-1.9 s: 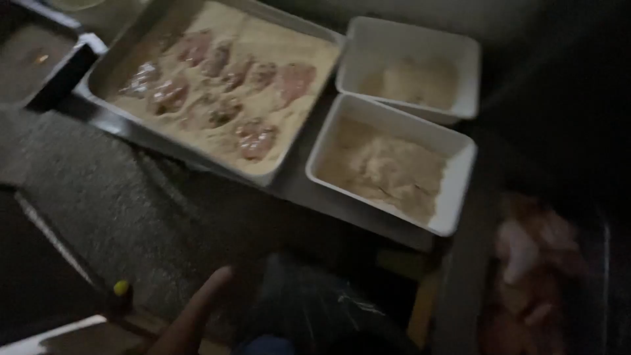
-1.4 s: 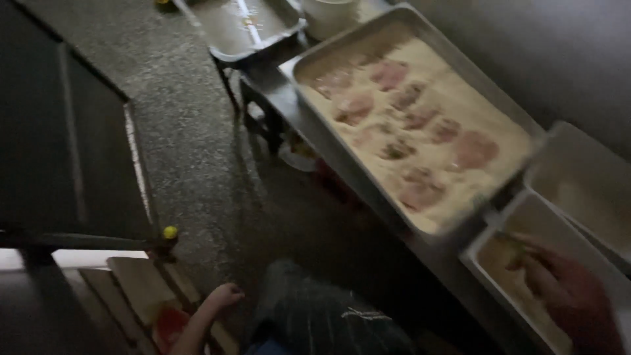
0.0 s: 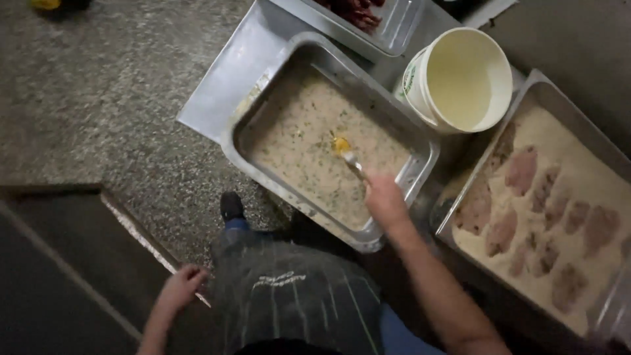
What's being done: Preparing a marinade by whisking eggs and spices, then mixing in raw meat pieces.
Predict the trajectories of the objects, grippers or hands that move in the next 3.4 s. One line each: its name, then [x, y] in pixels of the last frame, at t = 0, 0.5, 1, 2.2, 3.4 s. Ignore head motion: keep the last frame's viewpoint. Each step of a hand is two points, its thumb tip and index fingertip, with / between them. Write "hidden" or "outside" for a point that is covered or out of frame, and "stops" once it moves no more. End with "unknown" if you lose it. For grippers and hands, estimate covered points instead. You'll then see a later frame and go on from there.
green-handled fork: [357, 168] [356, 165] [343, 160] [345, 157] [338, 132]
left hand: [206, 272]/[207, 273] [129, 203]/[131, 200] [138, 230]/[138, 234] [135, 222]/[131, 233] [140, 233]/[135, 240]
right hand: [366, 186]/[362, 177] [365, 178]/[362, 164] [354, 169]/[351, 153] [353, 176]/[347, 158] [349, 153]/[342, 139]

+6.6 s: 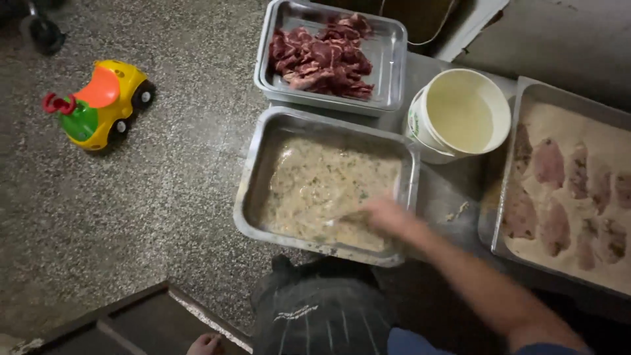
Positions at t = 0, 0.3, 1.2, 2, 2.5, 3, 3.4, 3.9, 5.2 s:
green-handled fork: [353, 214] [322, 211] [350, 219] [317, 217] [299, 210] [308, 207] [326, 215] [389, 181] [346, 223]
left hand: [224, 329]/[226, 333] [234, 336]/[232, 345] [222, 327]/[220, 340] [232, 343]/[231, 344] [218, 342]/[220, 350] [222, 348]/[223, 354] [217, 326]/[216, 332] [228, 308]/[224, 316] [229, 335]/[225, 345]
right hand: [366, 222]/[360, 232] [331, 215]/[341, 227] [370, 225]/[363, 228] [330, 219]/[332, 232] [304, 211]/[306, 222] [315, 213]/[311, 221] [324, 220]/[331, 233] [401, 194]/[399, 198] [349, 234]/[355, 245]

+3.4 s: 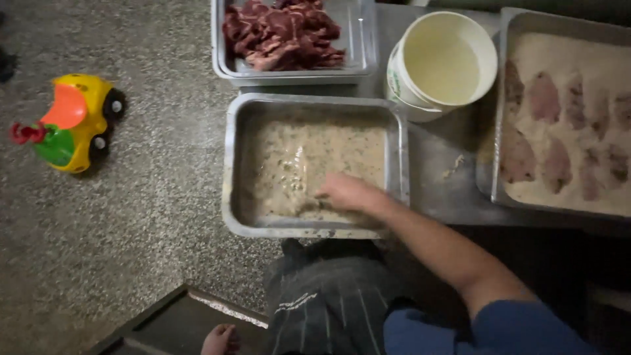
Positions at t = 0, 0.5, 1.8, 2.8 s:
green-handled fork: [315, 200] [377, 150] [338, 202] [400, 190]
left hand: [237, 320]/[237, 326] [244, 302]/[241, 311] [249, 327]/[247, 337] [251, 304]/[251, 307]
right hand: [315, 205]/[324, 217] [391, 161]/[391, 166] [344, 213]/[352, 223] [423, 197]/[418, 189]

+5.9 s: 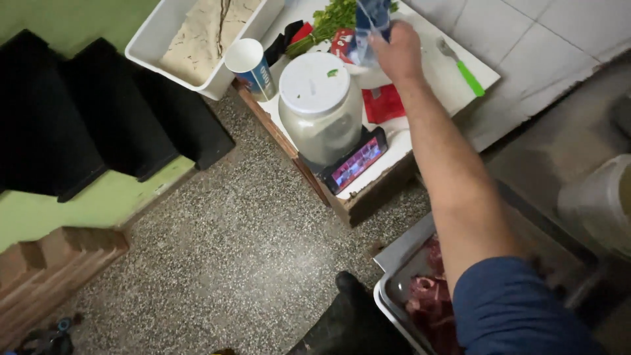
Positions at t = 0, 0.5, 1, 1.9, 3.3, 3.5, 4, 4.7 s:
blue and clear salt bag: [371, 28] [576, 221] outside outside outside outside outside outside

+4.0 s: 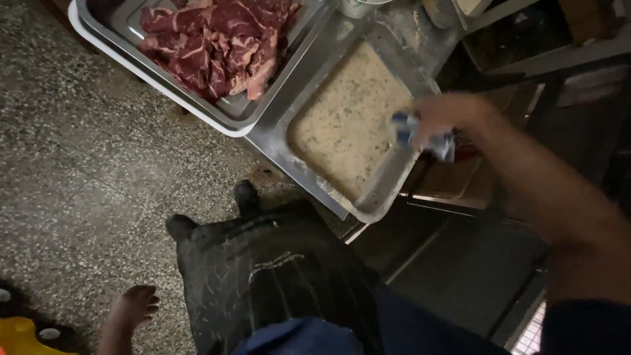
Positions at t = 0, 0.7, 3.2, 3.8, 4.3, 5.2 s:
blue and clear salt bag: [424, 136] [402, 115] hidden outside outside [422, 27]
red ground chili packet: hidden hidden outside outside outside [325, 146]
left hand: [156, 286]/[159, 293] [144, 299]/[148, 303] outside outside outside [308, 146]/[307, 140]
right hand: [415, 150]/[424, 135] [409, 130]/[409, 123] unknown

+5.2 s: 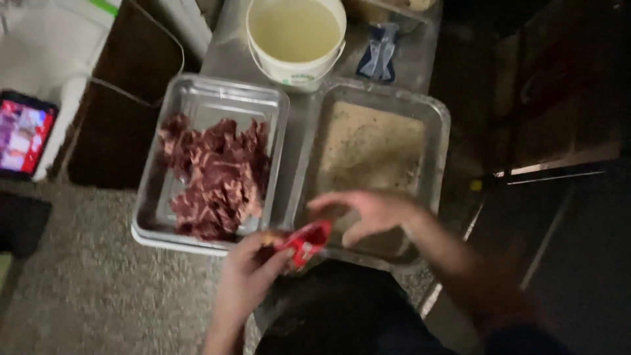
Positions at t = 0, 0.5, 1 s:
red ground chili packet: [307, 243] [421, 156] [402, 158]
left hand: [288, 255]/[284, 252] [303, 298]/[299, 301] outside
right hand: [338, 235]/[311, 199] [423, 159]/[414, 154] [407, 158]/[401, 155]

